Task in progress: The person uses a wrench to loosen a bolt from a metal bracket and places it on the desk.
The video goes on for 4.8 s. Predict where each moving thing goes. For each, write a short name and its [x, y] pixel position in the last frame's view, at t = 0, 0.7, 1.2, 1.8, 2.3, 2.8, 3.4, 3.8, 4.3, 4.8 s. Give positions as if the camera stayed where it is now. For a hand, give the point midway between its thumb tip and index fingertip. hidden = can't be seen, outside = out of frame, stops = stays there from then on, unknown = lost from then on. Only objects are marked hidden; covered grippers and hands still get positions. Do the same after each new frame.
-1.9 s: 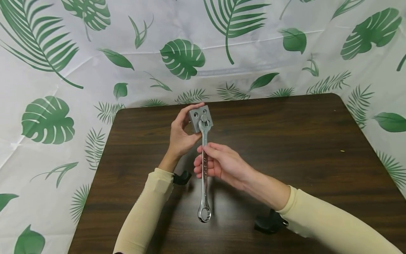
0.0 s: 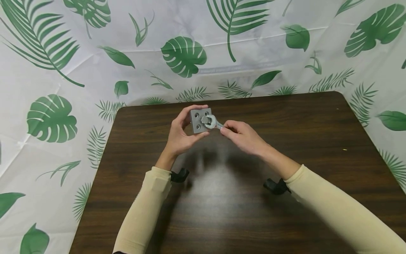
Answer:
silver combination wrench: [233, 133] [237, 130] [228, 154] [216, 162] [211, 166] [210, 162] [224, 147] [229, 136] [237, 123] [239, 120]
right hand: [224, 132] [227, 130] [219, 143] [208, 146] [202, 145] [203, 141] [213, 136] [217, 131] [221, 123] [222, 121]

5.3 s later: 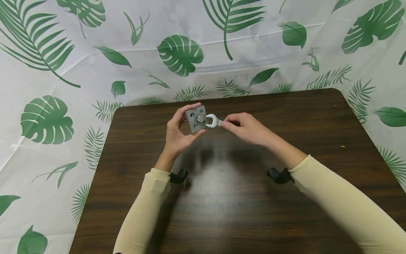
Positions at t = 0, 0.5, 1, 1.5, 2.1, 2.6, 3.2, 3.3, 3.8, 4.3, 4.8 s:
silver combination wrench: [237, 129] [228, 154] [214, 162] [205, 164] [212, 159] [224, 147] [231, 134] [232, 132] [237, 116] [237, 118] [237, 130]
right hand: [224, 128] [218, 140] [205, 144] [199, 144] [204, 140] [213, 134] [216, 130] [216, 129] [219, 125] [220, 124] [221, 129]

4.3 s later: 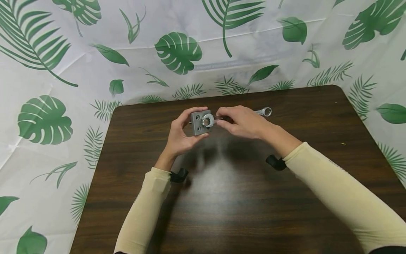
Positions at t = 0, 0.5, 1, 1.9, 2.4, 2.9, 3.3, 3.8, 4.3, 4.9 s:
silver combination wrench: [237, 116] [236, 129] [227, 153] [206, 168] [205, 165] [212, 159] [223, 150] [230, 138] [233, 126] [235, 124]
right hand: [219, 123] [220, 128] [214, 140] [202, 141] [201, 136] [204, 135] [210, 134] [215, 130] [219, 127] [220, 125]

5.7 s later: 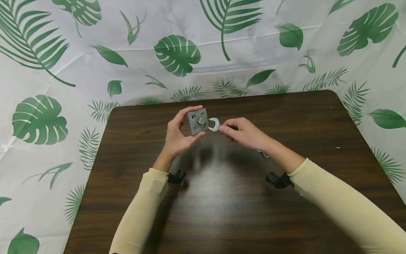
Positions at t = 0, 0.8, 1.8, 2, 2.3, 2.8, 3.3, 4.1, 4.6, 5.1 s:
silver combination wrench: [238, 139] [215, 169] [206, 167] [206, 166] [205, 166] [203, 167] [202, 168] [210, 166] [223, 154] [226, 147]
right hand: [223, 133] [208, 143] [200, 139] [203, 139] [202, 137] [201, 138] [200, 139] [202, 140] [211, 135] [212, 133]

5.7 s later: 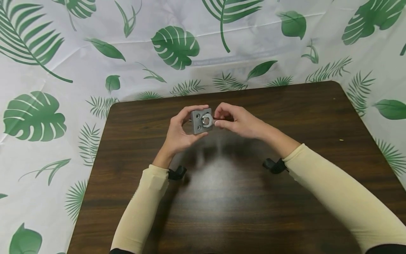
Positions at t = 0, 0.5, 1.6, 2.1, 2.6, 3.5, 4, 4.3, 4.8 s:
silver combination wrench: [235, 123] [235, 112] [250, 142] [252, 158] [256, 163] [257, 165] stops
gray square metal bracket: [202, 121] [203, 124] [198, 122] [192, 123] [188, 122] [189, 122] [190, 121] [191, 121] [193, 119]
silver hex bolt: [206, 121] [208, 123] [202, 122] [196, 122] [192, 122] [193, 121] [194, 120] [195, 119] [198, 118]
left hand: [207, 121] [209, 124] [203, 123] [198, 123] [194, 123] [195, 121] [196, 121] [197, 120] [200, 120]
right hand: [217, 122] [219, 120] [236, 127] [246, 136] [253, 140] [256, 143] [257, 142] [256, 134] [229, 123]

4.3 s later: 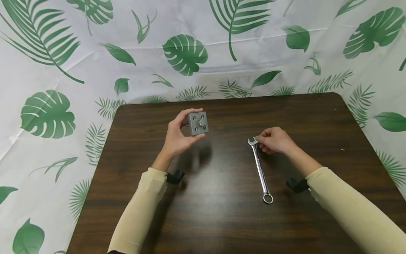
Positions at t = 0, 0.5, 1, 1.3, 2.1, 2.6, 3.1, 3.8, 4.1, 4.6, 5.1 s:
silver hex bolt: [202, 122] [205, 121] [208, 122] stops
left hand: [204, 123] [207, 123] [210, 123] stops
right hand: [259, 140] [234, 127] [213, 122] [209, 122] [210, 125] [211, 119] [210, 125] stops

